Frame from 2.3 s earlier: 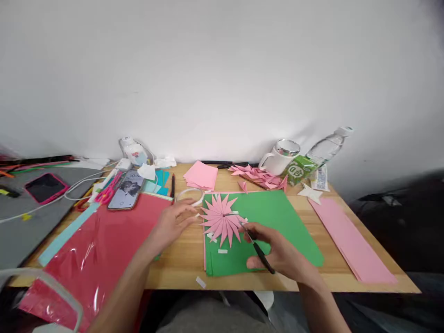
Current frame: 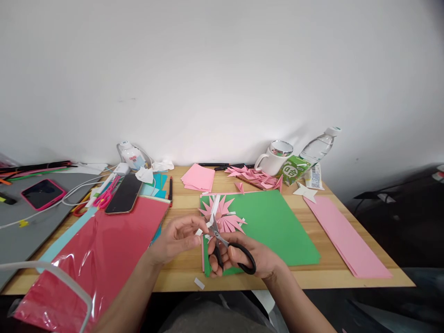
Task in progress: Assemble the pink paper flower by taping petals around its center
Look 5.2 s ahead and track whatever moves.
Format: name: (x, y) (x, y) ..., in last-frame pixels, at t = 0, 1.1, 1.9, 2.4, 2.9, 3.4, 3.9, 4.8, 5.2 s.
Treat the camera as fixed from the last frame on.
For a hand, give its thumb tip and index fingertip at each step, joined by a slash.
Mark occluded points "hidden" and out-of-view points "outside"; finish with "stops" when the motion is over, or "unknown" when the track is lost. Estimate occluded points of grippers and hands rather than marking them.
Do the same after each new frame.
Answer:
pink paper flower: (221, 216) (221, 216) (221, 216) (221, 216) (221, 216) (221, 216) (217, 217) (213, 212) (210, 207)
black-handled scissors: (228, 248) (229, 255) (266, 215) stops
white tape roll: (214, 211) (206, 216) (180, 198) stops
small white tape strip: hidden hidden hidden hidden (228, 214) hidden hidden hidden (220, 198)
small white tape strip: hidden hidden hidden hidden (201, 214) (200, 188) (203, 188) (211, 201) (209, 199)
left hand: (202, 240)/(206, 235) (205, 248)/(210, 244) (187, 212)/(211, 201) (193, 208)/(225, 216) (203, 214)/(215, 196) (204, 191)/(201, 197) (211, 194)/(204, 187) (214, 207)/(208, 204) (212, 204)/(207, 201)
right hand: (231, 251)/(208, 255) (244, 284)/(214, 260) (248, 215)/(246, 214) (227, 223)/(227, 222) (233, 217)/(233, 220) (231, 210)/(231, 196) (223, 211)/(229, 193) (226, 192)/(228, 182) (225, 196)/(227, 199)

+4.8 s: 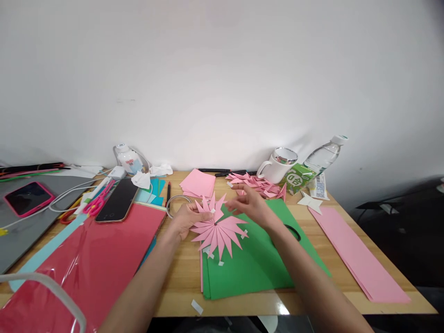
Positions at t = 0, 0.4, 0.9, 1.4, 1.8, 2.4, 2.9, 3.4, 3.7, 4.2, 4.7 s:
right hand: (228, 202)/(231, 190) (227, 206)/(230, 210) (225, 208)/(228, 213) (226, 208)/(230, 212) (226, 208)/(231, 213) (219, 211)/(229, 210) (217, 216)/(226, 218) (220, 220)/(225, 222) (228, 222)/(228, 220) (223, 209)/(237, 208) (220, 213)/(233, 213)

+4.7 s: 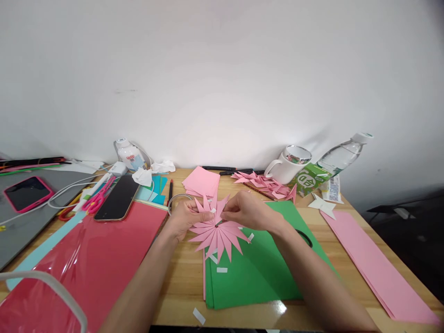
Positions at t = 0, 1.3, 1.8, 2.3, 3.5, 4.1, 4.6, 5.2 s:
right hand: (226, 216)/(241, 217) (224, 210)/(227, 215) (229, 205)/(232, 215) (228, 209)/(231, 216) (225, 209)/(231, 217) (229, 207)/(233, 217) (228, 211)/(231, 219) (238, 211)/(232, 216)

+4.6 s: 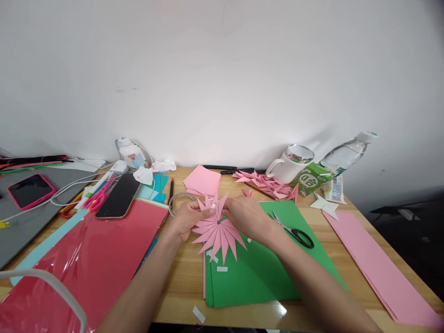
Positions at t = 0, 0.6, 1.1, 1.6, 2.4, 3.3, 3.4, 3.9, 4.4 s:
right hand: (229, 210)/(231, 217) (239, 210)/(232, 215) (233, 206)/(233, 215) (225, 208)/(226, 212) (228, 202)/(226, 209) (227, 208)/(225, 212) (227, 208)/(225, 211) (228, 206)/(232, 210) (228, 210)/(231, 213)

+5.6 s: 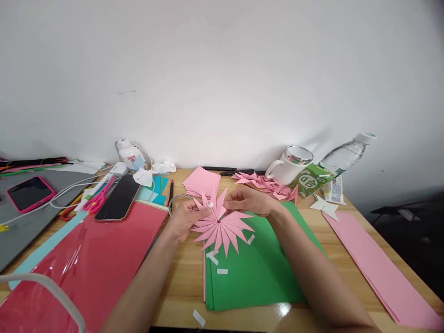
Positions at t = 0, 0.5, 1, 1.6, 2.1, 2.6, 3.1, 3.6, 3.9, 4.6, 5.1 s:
pink paper flower: (219, 222) (218, 218) (224, 231) (219, 237) (220, 237) (220, 237) (221, 236) (219, 234) stops
folded pink paper petal: hidden hidden hidden (239, 180) (240, 193) (243, 199) (241, 199) (230, 208) (227, 212) (224, 213) (222, 215)
small white tape strip: (231, 209) (247, 221) (263, 233) (263, 233) (263, 233) (263, 233) (263, 233) hidden hidden hidden hidden
small white tape strip: (211, 205) (208, 202) (215, 211) (216, 216) (214, 213) (216, 214) (216, 214) (214, 212) stops
left hand: (215, 213)/(209, 210) (214, 210)/(207, 210) (218, 216)/(217, 213) (219, 221)/(211, 223) (218, 219)/(212, 221) (220, 220)/(213, 222) (220, 220)/(215, 221) (220, 219)/(215, 220) (218, 218)/(213, 219) stops
right hand: (224, 205)/(230, 212) (236, 203)/(237, 202) (249, 180)/(245, 177) (245, 183)/(241, 181) (242, 193)/(238, 190) (239, 197)/(241, 203) (240, 201)/(238, 197) (229, 203)/(234, 208) (226, 208)/(230, 211) (222, 221)/(225, 215) (222, 214)/(225, 218)

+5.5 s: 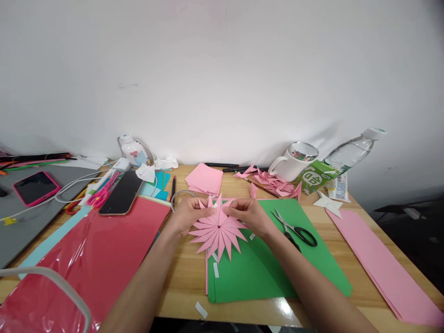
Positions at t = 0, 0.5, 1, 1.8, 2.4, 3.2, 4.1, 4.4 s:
small white tape strip: (215, 205) (215, 206) (215, 205) (217, 208) (218, 209) hidden (243, 195) (236, 222)
left hand: (220, 211)/(210, 214) (220, 210)/(207, 215) (221, 210)/(202, 215) (222, 212)/(211, 216) (222, 213)/(213, 215) (221, 208)/(215, 194) (220, 210)/(218, 196) (218, 213)/(220, 198)
right hand: (223, 209)/(229, 216) (222, 217)/(226, 215) (219, 218)/(225, 217) (221, 222)/(227, 221) (220, 223)/(235, 227) (231, 214)/(231, 210) (246, 195)/(244, 202) (240, 219)/(237, 225)

